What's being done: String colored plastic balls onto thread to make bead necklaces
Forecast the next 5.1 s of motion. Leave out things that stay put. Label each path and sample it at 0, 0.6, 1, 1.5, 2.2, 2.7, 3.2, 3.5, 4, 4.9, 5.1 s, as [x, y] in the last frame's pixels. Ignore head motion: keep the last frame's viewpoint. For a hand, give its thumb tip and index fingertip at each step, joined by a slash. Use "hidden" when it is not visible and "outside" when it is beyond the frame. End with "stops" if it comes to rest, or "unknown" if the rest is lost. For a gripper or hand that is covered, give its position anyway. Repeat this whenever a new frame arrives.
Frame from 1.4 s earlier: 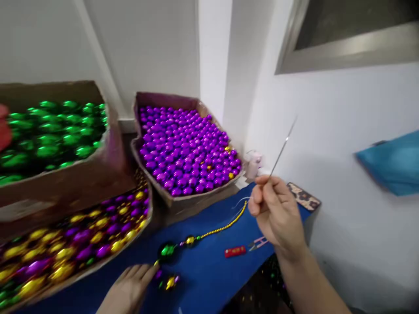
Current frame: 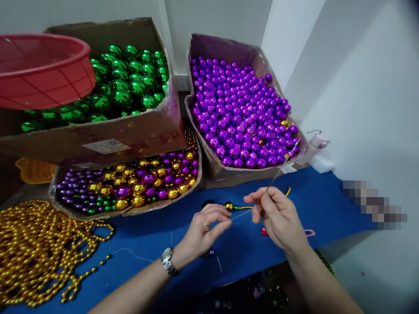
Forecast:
long metal needle: [274, 179] [250, 179] [235, 179] [219, 179] hidden hidden [182, 205] [181, 210] [180, 214] [186, 224] [187, 225]
partly strung bead necklace: [232, 208] [229, 208] [226, 210] [222, 211] stops
large green bead: hidden hidden hidden hidden hidden hidden [128, 189] [137, 201] [140, 205] [159, 218] [159, 220]
left hand: [229, 226]/[232, 227] [226, 242]/[230, 236] [194, 241]/[202, 234] [156, 243]/[162, 234] [79, 154]/[83, 142] [130, 108]/[127, 91] [118, 189]/[132, 170] [129, 200]/[141, 186] [133, 204]/[146, 189] [163, 225]/[165, 204] [163, 228]/[165, 204]
right hand: [261, 195]/[254, 198] [250, 205]/[244, 208] [281, 183]/[277, 185] [219, 205]/[212, 209] unknown

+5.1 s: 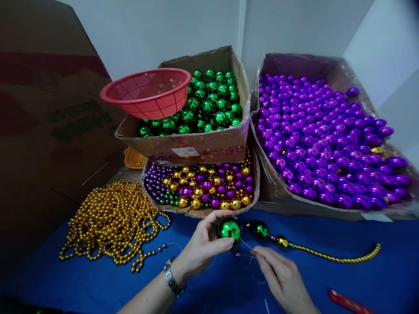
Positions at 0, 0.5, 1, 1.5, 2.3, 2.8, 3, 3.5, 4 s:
long metal needle: [244, 243] [243, 244] [245, 248] [239, 223] [242, 222] [241, 219] [241, 220] [241, 224] hidden
large green bead: [229, 231] [227, 232] [232, 236] [250, 238] [255, 239] [255, 235] [255, 236] [255, 240] [258, 250]
small gold bead: hidden hidden hidden hidden hidden [231, 201] [232, 203] [232, 205] [250, 237]
left hand: [236, 243]/[233, 215] [235, 244]/[232, 215] [239, 249]/[234, 218] [216, 206]/[221, 202] [234, 186]/[236, 183] [229, 200]/[232, 198] [230, 202]/[233, 200] [230, 204]/[233, 203] [249, 236]/[249, 234]
right hand: [261, 259]/[251, 253] [259, 261]/[250, 255] [253, 258]/[247, 253] [259, 252]/[257, 265] [266, 254]/[261, 266] [267, 257]/[266, 267] [269, 257]/[265, 264] [269, 260]/[265, 268] [267, 264]/[261, 266]

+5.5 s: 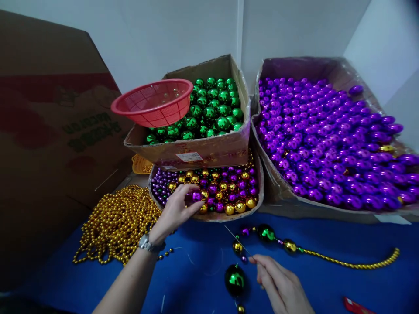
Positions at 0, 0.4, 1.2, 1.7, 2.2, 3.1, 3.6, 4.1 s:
long metal needle: [238, 242] [237, 238] [242, 249] [240, 228] [247, 235] [242, 242] [246, 253] [248, 253]
medium purple bead: [196, 197] [212, 217] [224, 234] [254, 242] [264, 253] [215, 225] [223, 235] [229, 238]
left hand: [203, 202]/[202, 190] [218, 229]/[220, 207] [233, 252]/[232, 226] [200, 213]/[205, 201] [243, 257]/[250, 238] [221, 228]/[221, 216] [238, 247]/[231, 225] [235, 245]/[232, 227]
right hand: [260, 268]/[248, 262] [265, 266]/[253, 259] [262, 265]/[250, 257] [270, 261]/[261, 258] [275, 269]/[271, 280] [273, 269]/[259, 266] [268, 270]/[256, 264] [268, 271]/[256, 265]

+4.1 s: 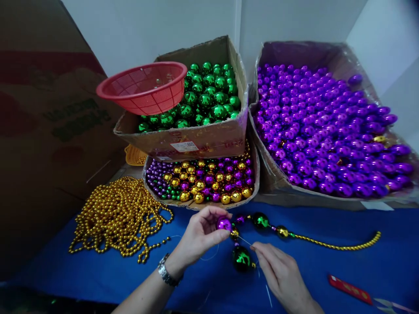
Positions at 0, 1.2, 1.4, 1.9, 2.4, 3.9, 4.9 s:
long metal needle: [242, 239] [226, 226] [226, 222] [228, 223] [228, 224] [224, 217] [236, 229]
medium purple bead: [223, 226] [241, 239] [239, 236] stops
small green bead: hidden hidden [202, 198] [211, 206] [212, 207] [230, 225] [232, 225]
medium gold bead: hidden hidden hidden hidden hidden [209, 199] [220, 216]
left hand: [230, 232]/[226, 215] [178, 189]/[181, 187] [199, 196]/[202, 194] [210, 205]/[211, 201] [211, 205]/[211, 200] [209, 196]/[208, 190] [225, 220]/[221, 206]
right hand: [260, 255]/[250, 250] [256, 253]/[246, 249] [254, 253]/[245, 250] [255, 251]/[246, 249] [255, 253]/[246, 251] [255, 252]/[245, 247] [258, 247]/[248, 241]

